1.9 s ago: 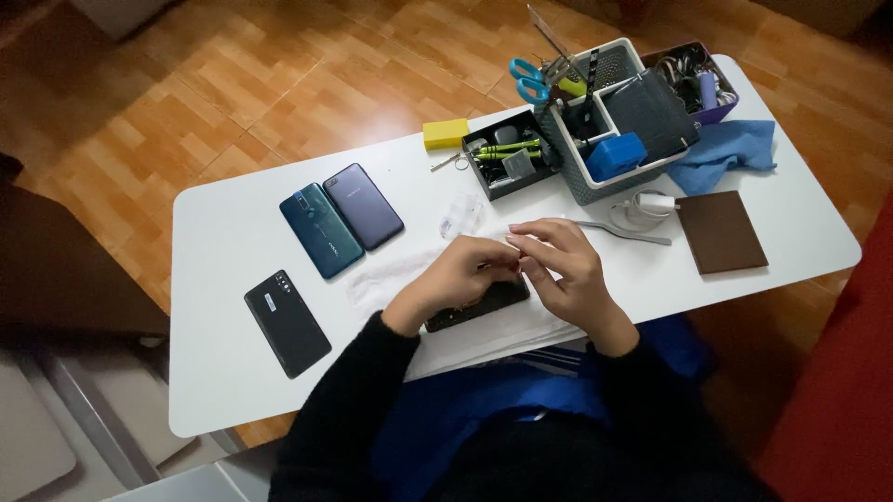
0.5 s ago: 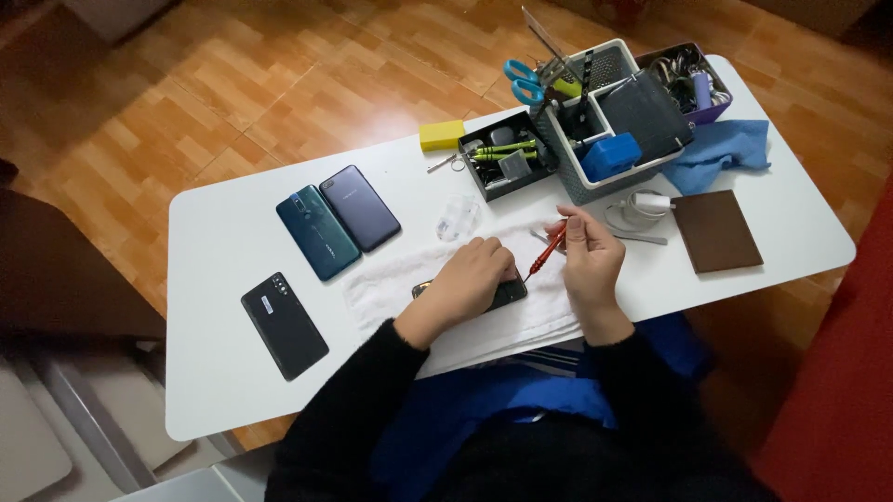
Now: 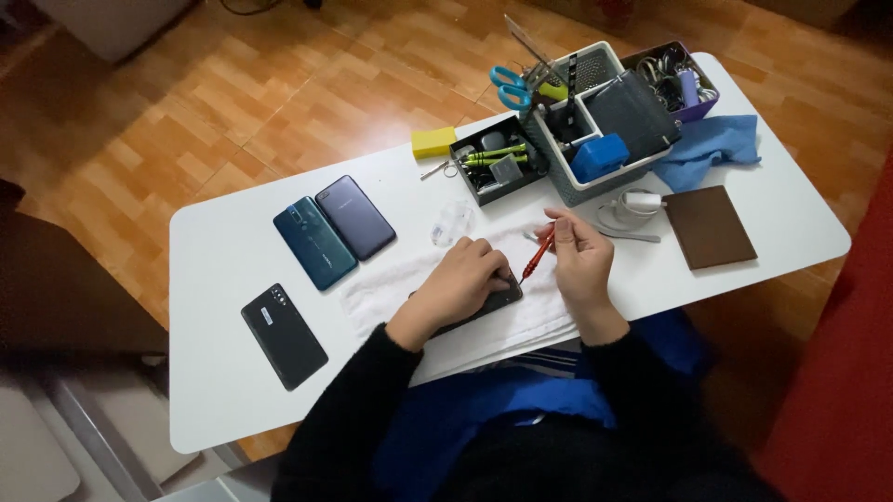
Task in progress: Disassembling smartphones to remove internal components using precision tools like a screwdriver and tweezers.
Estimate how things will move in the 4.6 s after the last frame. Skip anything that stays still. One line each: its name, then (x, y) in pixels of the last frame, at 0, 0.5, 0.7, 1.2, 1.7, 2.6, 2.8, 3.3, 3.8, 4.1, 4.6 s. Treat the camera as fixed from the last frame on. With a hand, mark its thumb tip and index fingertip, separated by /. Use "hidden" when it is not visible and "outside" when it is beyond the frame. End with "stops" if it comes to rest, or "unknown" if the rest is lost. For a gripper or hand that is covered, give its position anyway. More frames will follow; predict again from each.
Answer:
red precision screwdriver: (539, 254) (537, 254) (536, 257) (536, 257) (536, 259) (535, 255) (536, 240) (562, 234) (547, 249) (539, 245) (520, 245)
opened black smartphone with orange flex cables: (467, 303) (470, 299) (471, 295) (471, 295) (471, 295) (476, 285) (481, 275) (487, 267) (482, 259) (472, 263) (470, 266)
left hand: (505, 281)/(502, 277) (494, 265)/(491, 268) (467, 230)/(471, 230) (476, 216)/(482, 195) (468, 208)/(469, 200) (500, 316)/(487, 258) (509, 300)/(495, 243) (514, 280)/(499, 235) (520, 265)/(520, 218) (544, 256)/(549, 241) (531, 255)/(523, 247)
right hand: (562, 216)/(546, 212) (560, 216)/(544, 211) (559, 217)/(544, 213) (558, 219)/(541, 215) (556, 222)/(540, 217) (518, 267)/(535, 224) (526, 257)/(529, 253) (548, 240)/(547, 245) (528, 258)/(522, 258) (521, 253)/(522, 261) (524, 241)/(514, 235)

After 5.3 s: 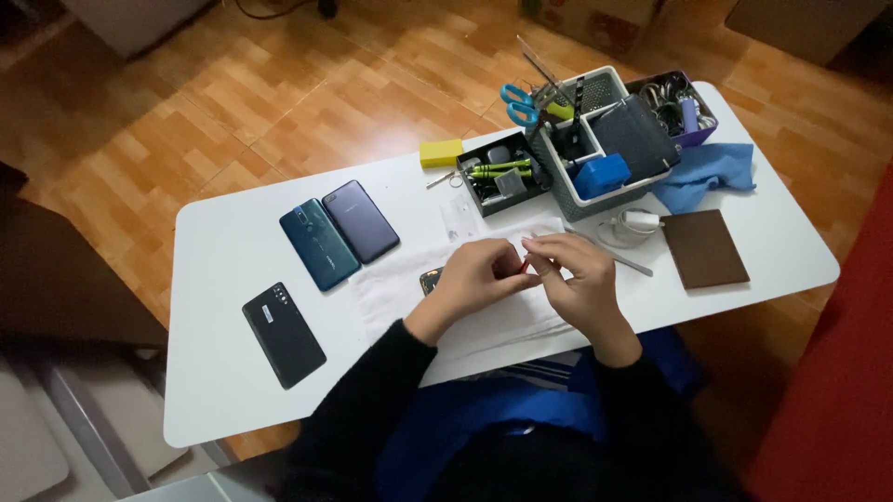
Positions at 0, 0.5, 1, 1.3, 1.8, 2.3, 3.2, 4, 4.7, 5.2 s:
red precision screwdriver: (525, 264) (524, 271) (522, 271) (525, 271) (519, 266) (526, 271) (566, 259) (563, 267) stops
left hand: (529, 280)/(519, 268) (533, 287)/(537, 276) (534, 292)/(523, 261) (527, 288)/(522, 269) (528, 287)/(528, 277) (527, 289)/(524, 271) (526, 285)/(525, 274) (518, 288)/(514, 280) (469, 202)/(457, 186) (479, 194)/(477, 188)
right hand: (527, 250)/(522, 246) (525, 260)/(523, 256) (527, 259)/(522, 255) (531, 261)/(523, 256) (518, 260)/(515, 257) (527, 258)/(522, 254) (604, 231)/(599, 224) (593, 232)/(589, 229) stops

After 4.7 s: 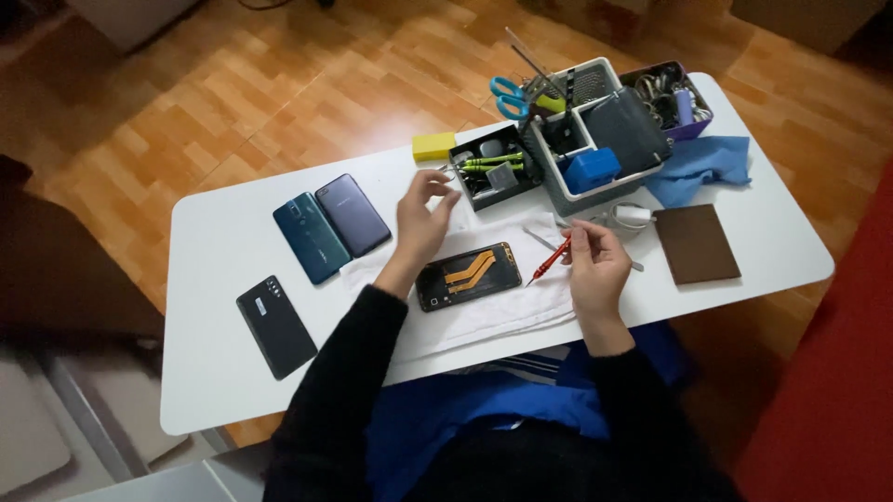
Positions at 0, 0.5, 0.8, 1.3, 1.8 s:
left hand: (458, 194)/(446, 178) (469, 186)/(466, 180) (462, 190)/(460, 183) (458, 199)/(456, 189) (461, 206)/(464, 190)
right hand: (579, 227)/(576, 224) (580, 226)/(575, 223) (580, 225)/(574, 224) (579, 228)/(575, 224) (546, 246)/(551, 222)

